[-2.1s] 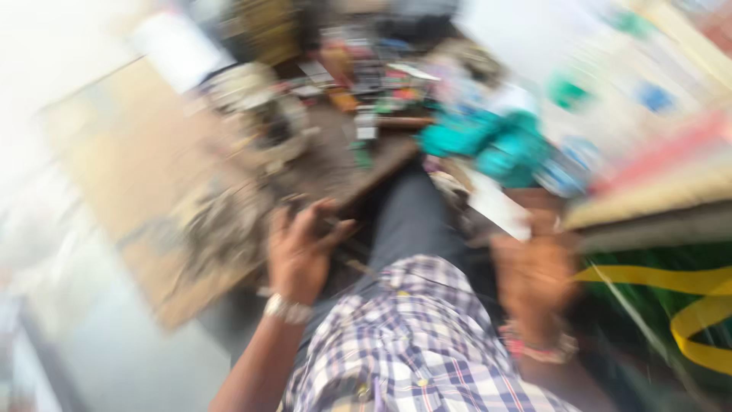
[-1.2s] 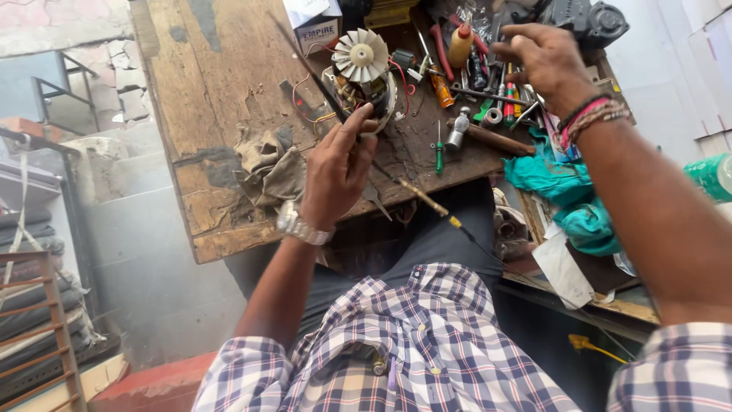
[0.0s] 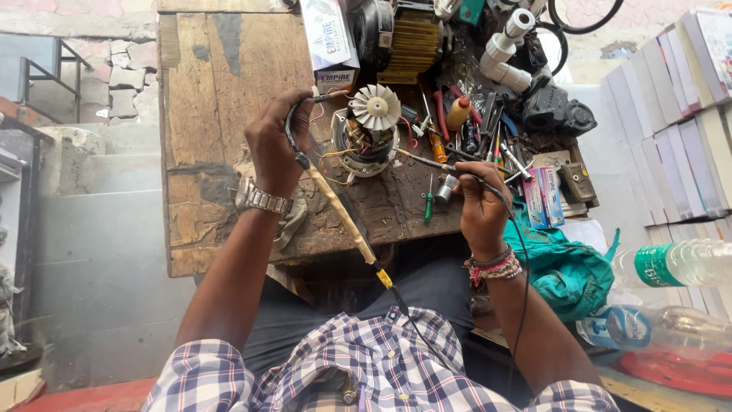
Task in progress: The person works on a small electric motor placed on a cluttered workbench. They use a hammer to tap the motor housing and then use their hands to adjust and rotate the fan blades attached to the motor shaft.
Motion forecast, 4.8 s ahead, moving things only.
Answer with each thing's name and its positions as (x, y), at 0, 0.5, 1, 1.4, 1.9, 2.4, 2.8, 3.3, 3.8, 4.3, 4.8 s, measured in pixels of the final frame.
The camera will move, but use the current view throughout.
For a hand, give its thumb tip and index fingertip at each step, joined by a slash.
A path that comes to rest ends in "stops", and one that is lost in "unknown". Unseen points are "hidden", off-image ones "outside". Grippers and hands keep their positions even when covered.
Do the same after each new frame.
test probe with tape-wrapped lead: (311, 100) (323, 91) (325, 89) (326, 90) (324, 91) (323, 92) (289, 122) (360, 216) (384, 207) (380, 210) (362, 223)
test probe with thin black lead: (438, 166) (432, 158) (431, 160) (427, 163) (426, 158) (430, 161) (457, 172) (456, 182) (453, 190) (447, 188) (442, 186)
left hand: (310, 102)/(307, 92) (324, 87)/(323, 81) (327, 86)/(325, 79) (325, 88)/(324, 81) (324, 87)/(323, 81) (322, 91)/(321, 84) (294, 124)/(291, 115) (363, 256)/(373, 239) (376, 247)/(385, 227) (379, 246)/(374, 224) (369, 257)/(364, 242)
right hand: (462, 174)/(459, 167) (452, 167)/(450, 158) (447, 169)/(449, 161) (435, 171)/(441, 162) (439, 167)/(444, 159) (440, 170)/(445, 162) (470, 186)/(474, 182) (463, 188)/(466, 182) (463, 198)/(466, 192) (454, 196)/(459, 190) (450, 194)/(455, 188)

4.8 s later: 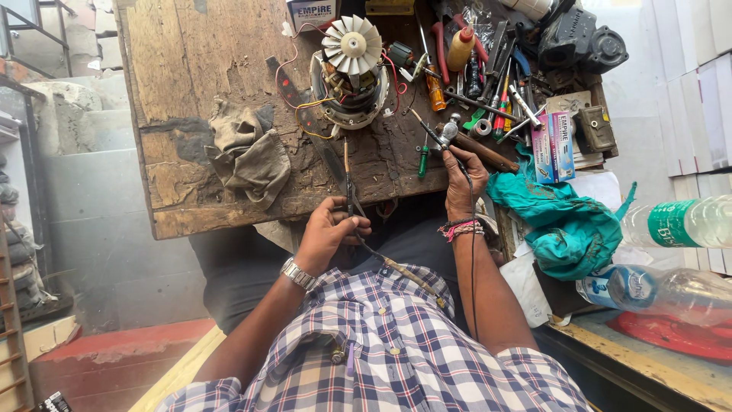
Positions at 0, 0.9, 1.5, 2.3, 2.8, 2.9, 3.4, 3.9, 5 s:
test probe with tape-wrapped lead: (348, 181) (424, 162) (467, 161) (408, 129) (417, 139) (418, 138) (405, 142) (419, 126) (376, 181)
test probe with thin black lead: (436, 138) (435, 165) (472, 151) (414, 131) hidden hidden hidden (418, 159) (490, 143)
yellow motor wire with white connector: (311, 104) (311, 104) (302, 123) (331, 131) (332, 143) (335, 144) (331, 145) (310, 118) (313, 108)
left hand: (355, 217)/(352, 201) (418, 225)/(415, 206) (341, 125)/(336, 122) (374, 147)/(380, 147) (376, 157)/(382, 151) (378, 159)/(384, 153) (370, 157)/(376, 155) (326, 145)/(320, 142) (378, 194)/(389, 172)
right hand: (445, 147)/(450, 139) (426, 197)/(438, 188) (452, 189)/(467, 186) (395, 164)/(405, 156) (395, 166)/(412, 158) (395, 167)/(412, 158) (391, 171)/(401, 165) (398, 164)/(406, 159) (489, 168)/(497, 146)

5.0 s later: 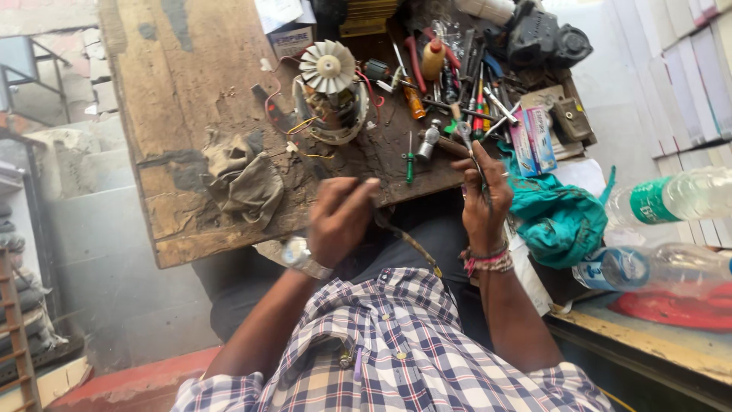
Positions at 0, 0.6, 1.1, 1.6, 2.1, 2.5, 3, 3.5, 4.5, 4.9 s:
test probe with tape-wrapped lead: (361, 189) (346, 191) (338, 184) stops
test probe with thin black lead: (467, 143) (419, 146) (418, 148) (417, 148) (416, 149) (422, 147) (418, 149) stops
left hand: (365, 201)/(372, 180) (348, 222)/(345, 207) (343, 215)/(340, 199) stops
right hand: (468, 166)/(473, 145) (429, 152)/(432, 148) (425, 155)/(429, 151) (427, 157)/(430, 153) (429, 158)/(433, 155) (438, 158)/(442, 154) stops

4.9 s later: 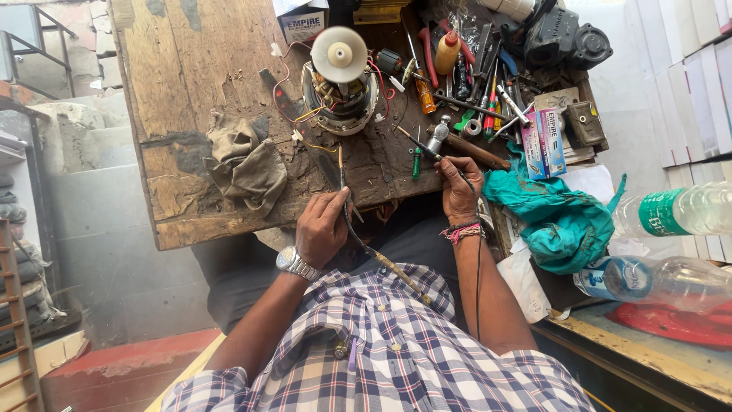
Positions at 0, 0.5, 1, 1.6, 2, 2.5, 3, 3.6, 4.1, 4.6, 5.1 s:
test probe with tape-wrapped lead: (342, 176) (341, 178) (340, 177) (341, 178) (340, 177) (351, 174) (368, 152) (370, 147) stops
left hand: (348, 206)/(346, 188) (347, 206)/(345, 188) (346, 206)/(345, 189) (346, 207)/(344, 189) (346, 206)/(344, 189) (357, 208)/(354, 190) (370, 182)/(372, 163) (370, 178)/(375, 159) stops

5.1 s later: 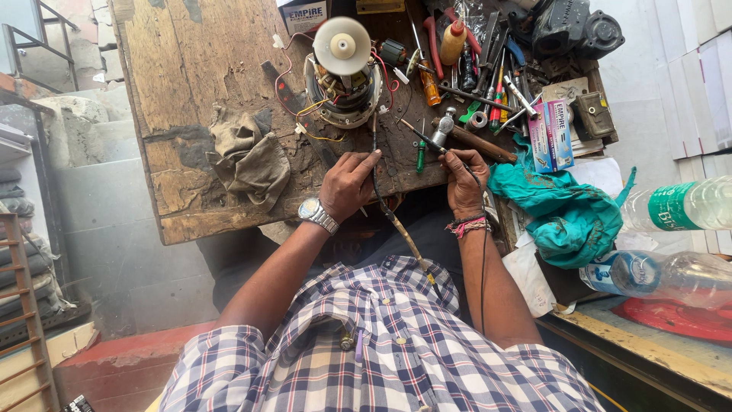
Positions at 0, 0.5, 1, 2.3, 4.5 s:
left hand: (373, 171)/(379, 151) (375, 171)/(379, 152) (374, 171)/(379, 151) (375, 174)/(378, 154) (470, 359)/(486, 361)
right hand: (448, 147)/(452, 145) (448, 147)/(452, 146) (449, 147)/(452, 146) (442, 149)/(446, 146) outside

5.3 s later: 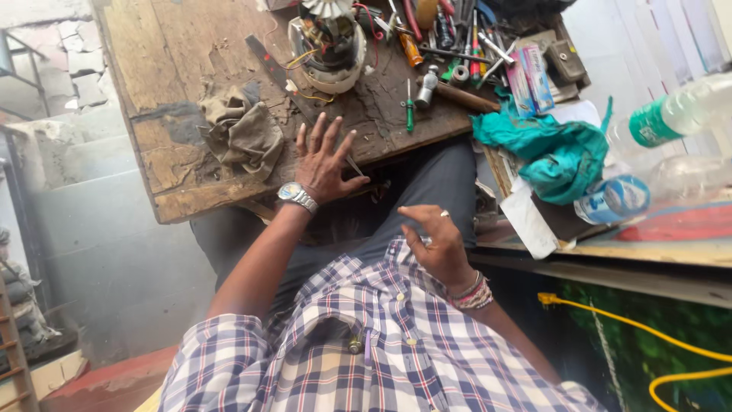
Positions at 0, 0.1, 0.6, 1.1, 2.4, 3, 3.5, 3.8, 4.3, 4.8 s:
ball-peen hammer with wooden handle: (457, 96) (457, 96) (457, 96) (457, 96) (457, 96) (457, 96) (453, 93) (450, 95) (461, 30) outside
short metal tube socket: (461, 73) (461, 73) (461, 73) (461, 73) hidden (391, 104) outside outside outside outside
small green screwdriver: (409, 111) (409, 111) (409, 111) (409, 111) (409, 111) (409, 111) (409, 111) (409, 111) (386, 95) (360, 69)
left hand: (363, 182)/(350, 134) (359, 162)/(347, 124) (351, 171)/(353, 130) (343, 173)/(331, 127) (363, 158)/(362, 134) (395, 106)/(385, 55) outside outside (335, 3)/outside (337, 4)/outside
right hand: (404, 226)/(403, 208) (403, 224)/(402, 207) (377, 118)/(374, 104) (348, 125)/(349, 107) (446, 73)/(447, 57) (393, 103)/(396, 61) (452, 108)/(457, 81) (458, 108)/(458, 87) (465, 54)/(464, 14) outside

